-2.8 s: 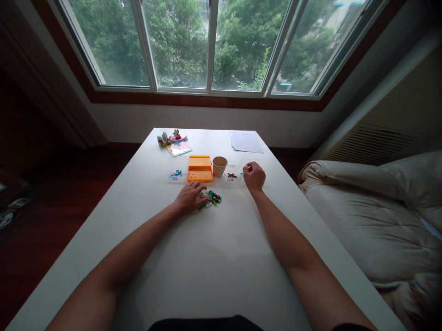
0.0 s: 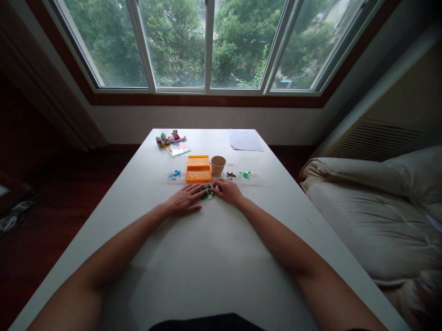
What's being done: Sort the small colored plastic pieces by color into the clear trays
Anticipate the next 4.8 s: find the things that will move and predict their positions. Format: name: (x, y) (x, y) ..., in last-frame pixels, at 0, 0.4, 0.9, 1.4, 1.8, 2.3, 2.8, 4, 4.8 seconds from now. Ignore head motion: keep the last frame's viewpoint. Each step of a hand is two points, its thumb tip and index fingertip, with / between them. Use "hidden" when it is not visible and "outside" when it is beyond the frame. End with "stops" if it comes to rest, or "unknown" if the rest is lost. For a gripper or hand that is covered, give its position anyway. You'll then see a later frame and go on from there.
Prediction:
left hand: (202, 207)/(210, 190) (201, 203)/(206, 187) (198, 205)/(204, 191) (199, 203)/(204, 190) (201, 202)/(207, 190) (201, 203)/(206, 190) (202, 203)/(207, 190) (187, 195)/(191, 193) (188, 195)/(192, 193)

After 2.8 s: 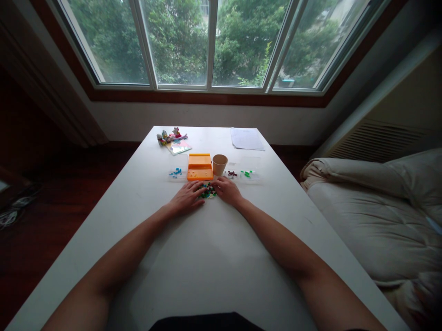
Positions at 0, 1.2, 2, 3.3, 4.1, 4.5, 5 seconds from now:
left hand: (204, 202)/(209, 189) (188, 193)/(193, 191) (189, 193)/(193, 192) (189, 193)/(193, 192) (188, 195)/(192, 194) stops
right hand: (215, 186)/(211, 185) (217, 187)/(214, 184) (219, 185)/(218, 188) (233, 173)/(230, 172) (223, 190)/(217, 191) (228, 192)/(222, 191) (224, 190)/(221, 189)

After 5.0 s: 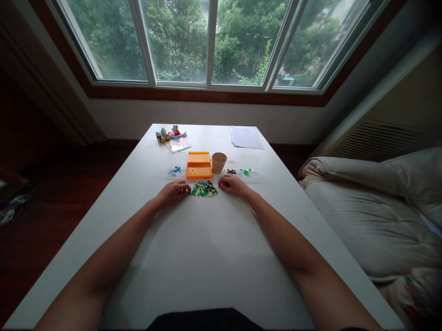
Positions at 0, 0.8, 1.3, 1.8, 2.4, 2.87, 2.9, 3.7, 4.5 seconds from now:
small dark red plastic piece: (220, 187) (233, 172) hidden hidden hidden hidden hidden hidden hidden
small blue plastic piece: hidden hidden (178, 195) (178, 195) (179, 193) (181, 183) (181, 182) hidden hidden
left hand: (187, 193)/(190, 193) (188, 193)/(190, 193) (179, 177)/(180, 176) (172, 172)/(172, 166) (179, 196)/(181, 193) (184, 182)/(184, 181) (183, 181)/(184, 180) (179, 166)/(180, 162) (191, 182)/(194, 181)
right hand: (223, 187)/(220, 187) (235, 170)/(234, 170) (227, 175)/(225, 177) (223, 179)/(221, 180) (222, 181)/(219, 181) (221, 181)/(219, 181) (221, 181)/(219, 181) (222, 180)/(220, 181) (216, 185)/(211, 184)

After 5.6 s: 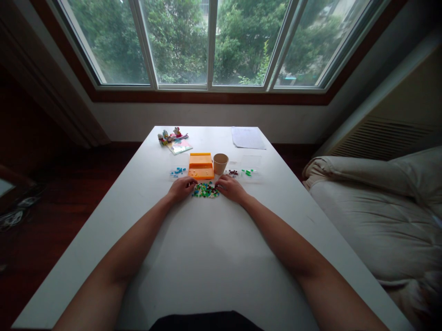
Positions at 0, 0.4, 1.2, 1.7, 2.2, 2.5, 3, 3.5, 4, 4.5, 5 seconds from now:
small blue plastic piece: hidden hidden hidden hidden (182, 195) (182, 195) (182, 195) (182, 195) (182, 195) (187, 186) (177, 171)
left hand: (194, 185)/(197, 184) (195, 185)/(197, 185) (195, 192)/(195, 190) (191, 182)/(192, 180) (179, 172)/(179, 169) (181, 174)/(183, 171) (190, 182)/(192, 181) (186, 183)/(189, 183) (180, 197)/(182, 195) (187, 187)/(187, 187) (179, 172)/(178, 172)
right hand: (217, 188)/(215, 187) (221, 184)/(220, 184) (230, 175)/(227, 173) (227, 176)/(225, 176) (217, 188)/(212, 188) (218, 188)/(215, 189) (217, 189)/(215, 189) (239, 171)/(237, 171) (252, 169)/(249, 167) (247, 169)/(244, 167) (234, 175)/(230, 174)

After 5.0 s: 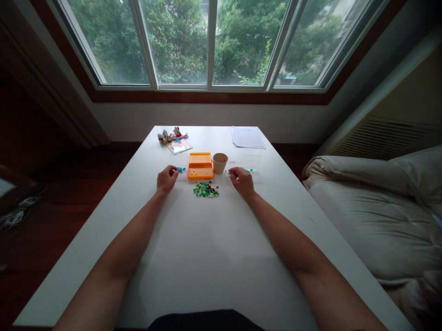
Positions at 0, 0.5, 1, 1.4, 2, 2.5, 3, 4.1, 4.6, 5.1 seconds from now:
left hand: (178, 171)/(178, 172) (177, 172)/(177, 173) (187, 178)/(188, 179) (188, 179)/(189, 180) (194, 184)/(198, 181) (194, 185)/(198, 182) (194, 184)/(198, 184) (193, 182)/(195, 183) (192, 170)/(194, 170) (194, 178)/(196, 178)
right hand: (233, 175)/(229, 173) (219, 188)/(217, 188) (221, 185)/(220, 185) (225, 182)/(223, 182) (236, 170)/(235, 164) (230, 173)/(227, 171) (229, 174)/(226, 172) (228, 176)/(224, 175) (225, 178)/(222, 178) (225, 179)/(221, 179)

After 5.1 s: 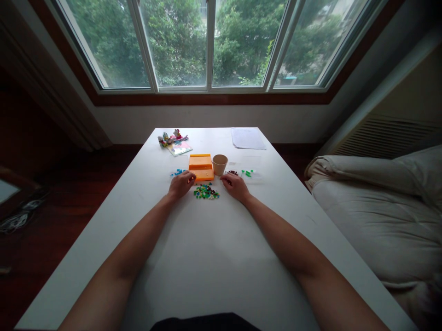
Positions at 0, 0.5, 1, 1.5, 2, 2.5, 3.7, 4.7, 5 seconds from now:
left hand: (193, 180)/(195, 180) (196, 183)/(196, 185) (198, 186)/(200, 186) (199, 187)/(203, 186) (197, 184)/(200, 183) (195, 184)/(196, 183) (196, 182)/(197, 181) (199, 186)/(202, 185) (199, 186)/(202, 185)
right hand: (224, 181)/(220, 180) (224, 181)/(220, 181) (220, 185)/(218, 186) (220, 185)/(218, 185) (220, 185)/(218, 185) (220, 185)/(218, 185) (216, 188)/(211, 186) (216, 188)/(209, 183) (217, 188)/(213, 188)

